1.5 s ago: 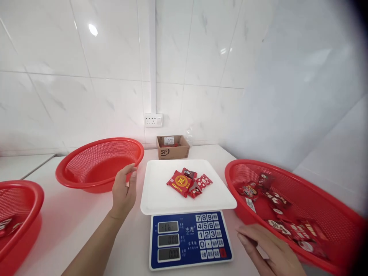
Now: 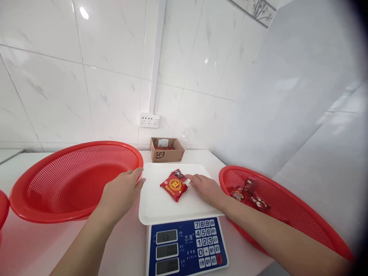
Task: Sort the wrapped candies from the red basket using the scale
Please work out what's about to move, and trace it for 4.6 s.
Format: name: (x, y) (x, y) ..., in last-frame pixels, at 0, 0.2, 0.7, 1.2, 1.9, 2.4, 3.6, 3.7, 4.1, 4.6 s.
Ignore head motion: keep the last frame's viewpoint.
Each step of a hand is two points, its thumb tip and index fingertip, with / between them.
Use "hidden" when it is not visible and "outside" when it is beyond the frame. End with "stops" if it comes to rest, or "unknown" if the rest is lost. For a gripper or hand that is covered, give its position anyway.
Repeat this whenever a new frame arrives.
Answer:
red packet with gold emblem: (174, 186) (174, 186) (174, 186) (171, 191) (121, 162) (76, 180) stops
red packet with white dots: hidden (193, 178) (137, 175) (105, 171) (97, 174) (85, 164) stops
small red wrapped candy: hidden (201, 184) (136, 183) hidden hidden hidden (104, 198) stops
red candy with black label: (179, 175) (179, 175) (179, 175) (179, 175) (179, 175) (173, 177) (170, 185) (172, 186) (173, 196) (176, 195)
left hand: (143, 177)/(142, 171) (160, 180)/(159, 170) (135, 161)/(140, 159) (104, 161)/(95, 150) (95, 152)/(76, 144) (135, 159)/(134, 152) (168, 184)/(168, 182) (171, 186)/(168, 184) (168, 180)/(167, 190) (171, 179)/(169, 193)
right hand: (192, 182)/(185, 176) (190, 161)/(187, 158) (132, 153)/(132, 148) (170, 204)/(163, 184) (148, 143)/(150, 129) (176, 180)/(169, 173) (171, 187)/(173, 201) (173, 189)/(174, 201) (176, 196)/(178, 215) (180, 196)/(180, 213)

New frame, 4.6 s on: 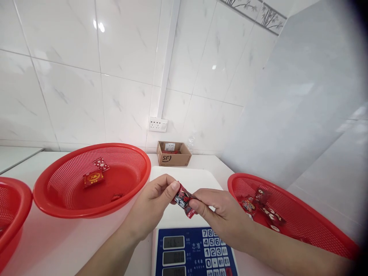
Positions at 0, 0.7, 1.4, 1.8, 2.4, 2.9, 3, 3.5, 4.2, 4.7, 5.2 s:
red candy with black label: (183, 200) (192, 204) (189, 198) (191, 204) (189, 194) (190, 192) (190, 193) (187, 194) (187, 193) (187, 190) (188, 195)
left hand: (181, 183)/(178, 197) (187, 190)/(183, 205) (191, 197)/(186, 205) (188, 196)/(181, 210) (181, 186)/(181, 197) (182, 187)/(184, 195) (185, 187)/(186, 195) (188, 193)/(189, 195) (184, 187)/(182, 201) (188, 191)/(189, 205) (190, 196)/(188, 204)
right hand: (190, 200)/(189, 217) (190, 192)/(189, 209) (188, 185)/(195, 193) (189, 186)/(203, 203) (194, 185)/(197, 198) (194, 186)/(192, 191) (194, 184)/(194, 192) (192, 188)/(186, 194) (191, 187)/(189, 193) (190, 189)/(196, 198) (190, 195)/(195, 208)

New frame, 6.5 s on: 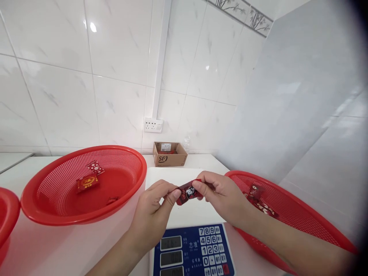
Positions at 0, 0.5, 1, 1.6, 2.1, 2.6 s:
red candy with black label: (189, 192) (187, 199) (185, 197) (187, 197) (184, 195) (185, 199)
left hand: (179, 191)/(182, 202) (190, 201)/(189, 215) (192, 203)/(190, 223) (180, 187)/(186, 206) (188, 195)/(183, 206) (187, 194)/(186, 210)
right hand: (192, 181)/(198, 194) (192, 187)/(199, 201) (187, 197)/(194, 208) (195, 196)/(188, 198) (187, 189)/(189, 206) (187, 192)/(193, 208)

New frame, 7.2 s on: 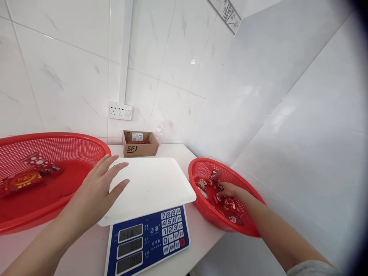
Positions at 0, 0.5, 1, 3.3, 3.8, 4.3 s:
left hand: (126, 180)/(125, 165) (127, 180)/(127, 166) (127, 181)/(127, 167) (132, 187)/(132, 171) stops

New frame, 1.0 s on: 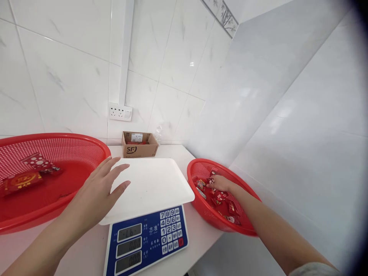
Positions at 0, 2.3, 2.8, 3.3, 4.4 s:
left hand: (127, 181)/(127, 167) (131, 187)/(132, 172) stops

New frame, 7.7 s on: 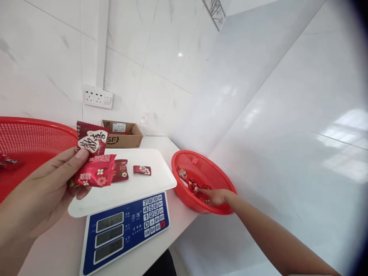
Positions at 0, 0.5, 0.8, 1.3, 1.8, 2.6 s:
pair of pink and maroon packets: (94, 156) (96, 157) (98, 158) (101, 160) (99, 161) (87, 157)
small red candy with white label: hidden hidden hidden (193, 171) (154, 171) (137, 184)

